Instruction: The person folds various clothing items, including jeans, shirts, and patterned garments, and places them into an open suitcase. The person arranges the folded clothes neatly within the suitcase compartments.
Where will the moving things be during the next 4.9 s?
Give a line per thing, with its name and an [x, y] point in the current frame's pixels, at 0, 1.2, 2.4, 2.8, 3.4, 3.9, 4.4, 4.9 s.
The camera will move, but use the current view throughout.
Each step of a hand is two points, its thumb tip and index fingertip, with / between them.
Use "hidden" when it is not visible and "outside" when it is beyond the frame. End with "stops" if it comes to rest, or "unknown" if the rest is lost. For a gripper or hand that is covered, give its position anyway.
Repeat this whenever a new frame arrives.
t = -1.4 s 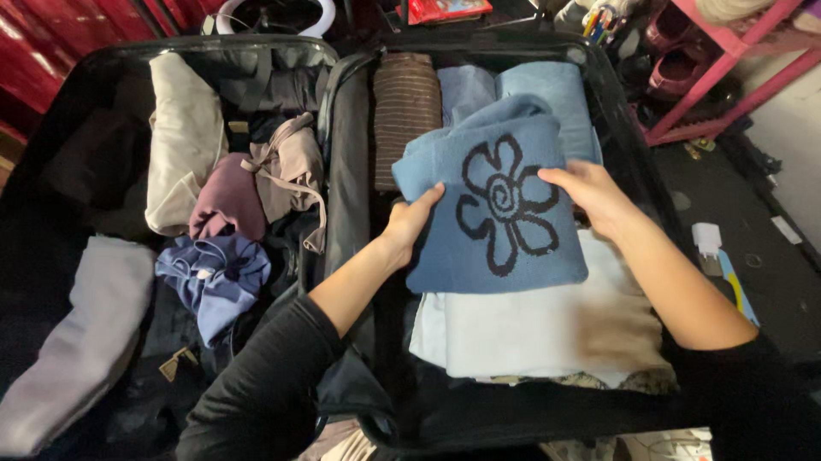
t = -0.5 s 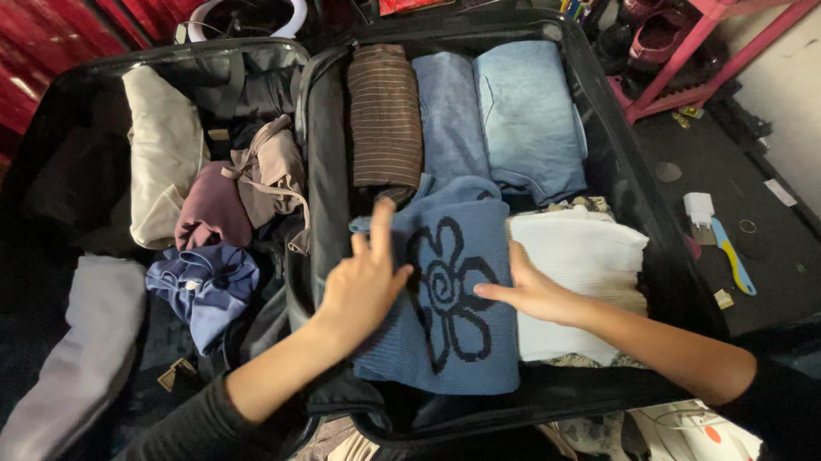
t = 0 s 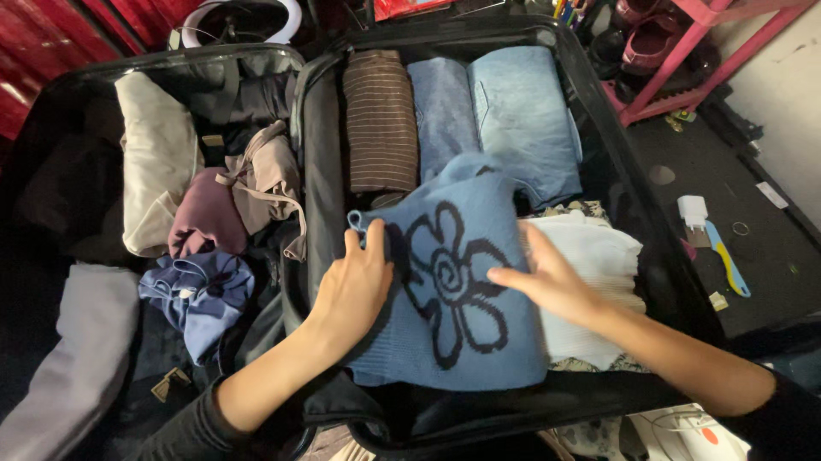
blue knit top with black flower: [449, 275] [443, 286] [538, 286] [535, 276] [531, 286] stops
left hand: [386, 266]/[374, 222] [441, 224]/[419, 224] [547, 275]/[526, 221] [540, 310]/[523, 223] [414, 192]/[395, 147] [172, 193]/[136, 184] [190, 211]/[133, 198] [190, 213]/[131, 199]
right hand: [494, 275]/[498, 225] [507, 312]/[514, 251] [547, 253]/[554, 214] [548, 254]/[545, 212] [504, 264]/[499, 220] [396, 181]/[393, 143] [403, 210]/[391, 163] [403, 209]/[388, 164]

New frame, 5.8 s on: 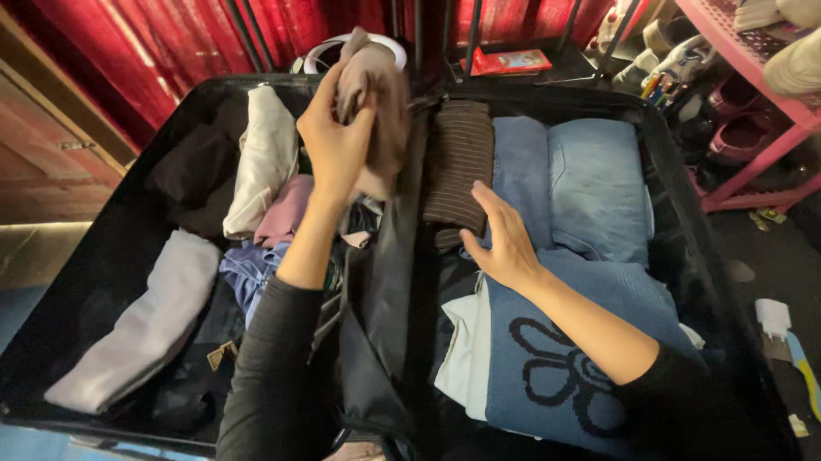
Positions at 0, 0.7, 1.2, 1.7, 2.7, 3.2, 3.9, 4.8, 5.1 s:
taupe strappy top: [375, 115] [547, 207] [537, 158] [551, 151] [552, 156] [537, 192] [533, 180] [539, 181] [533, 180]
left hand: [367, 100]/[346, 69] [511, 185]/[520, 176] [495, 204]/[488, 194] [497, 208]/[505, 191] [486, 198]/[498, 184] [480, 214]/[476, 214] [491, 212]/[485, 209] [506, 180]/[500, 153] [489, 227]/[509, 179]
right hand: [462, 230]/[477, 185] [570, 152]/[592, 132] [638, 113]/[645, 98] [555, 200]/[549, 185] [529, 221]/[529, 201] [531, 220]/[523, 225] [554, 181]/[553, 165] [547, 202]/[557, 174] [518, 241]/[522, 187]

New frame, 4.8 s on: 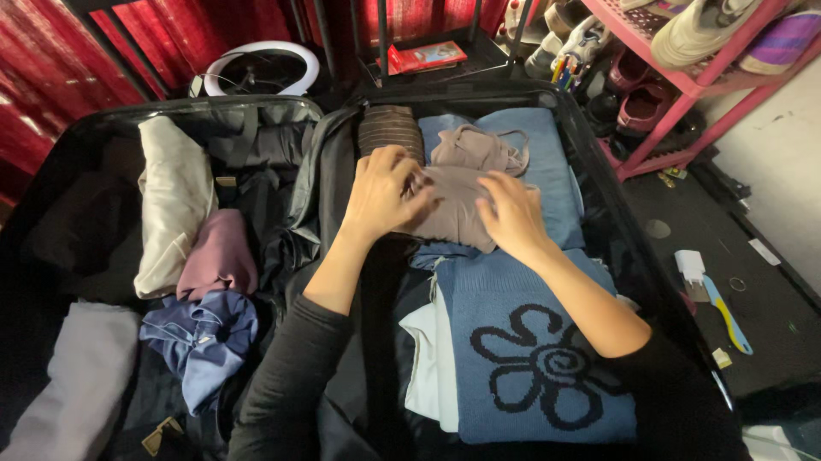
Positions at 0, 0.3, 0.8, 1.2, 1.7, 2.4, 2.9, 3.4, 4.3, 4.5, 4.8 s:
taupe strappy top: [464, 186] [459, 184] [465, 196] [464, 186] [461, 209] [394, 308] [391, 308] [390, 301] [396, 305] stops
left hand: [429, 193]/[418, 167] [425, 241]/[434, 189] [424, 194]/[410, 144] [415, 190]/[404, 145] [392, 170]/[379, 150] [367, 156]/[367, 151] [374, 160]/[377, 158] [372, 161]/[371, 160] [260, 235]/[250, 216] [256, 258]/[230, 249] [250, 256]/[238, 259]
right hand: [475, 205]/[480, 176] [456, 248]/[450, 194] [476, 209]/[473, 198] [486, 187]/[504, 176] [483, 209]/[475, 206] [414, 328]/[425, 280] [422, 401]/[388, 343] [399, 342]/[386, 294] [390, 327]/[387, 314] stops

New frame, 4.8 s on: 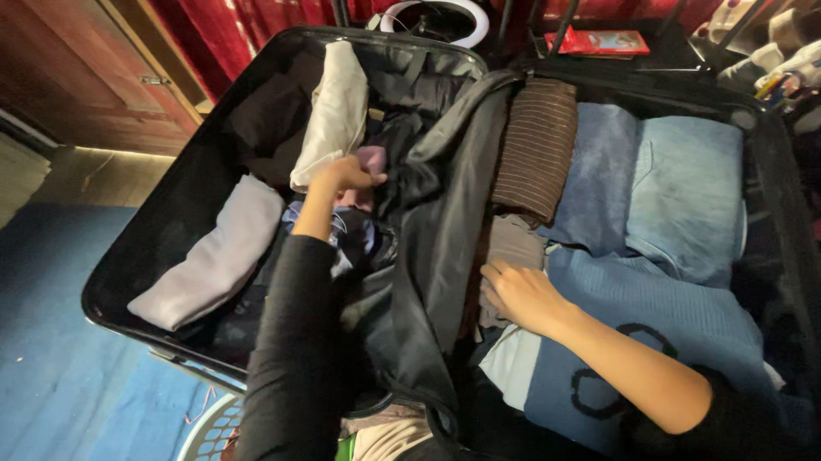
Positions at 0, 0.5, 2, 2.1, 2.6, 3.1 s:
periwinkle blue garment: [344, 233] [327, 244] [607, 183] [607, 180] [627, 162] [642, 183]
left hand: [376, 180]/[363, 179] [325, 246]/[308, 214] [576, 154]/[555, 133] [571, 181]/[554, 156] [594, 215]/[610, 197] [568, 232]/[573, 213]
right hand: [484, 287]/[485, 274] [485, 286]/[485, 268] [640, 196]/[641, 195] [632, 200]/[641, 194] [620, 217]/[616, 188] [692, 201]/[712, 201]

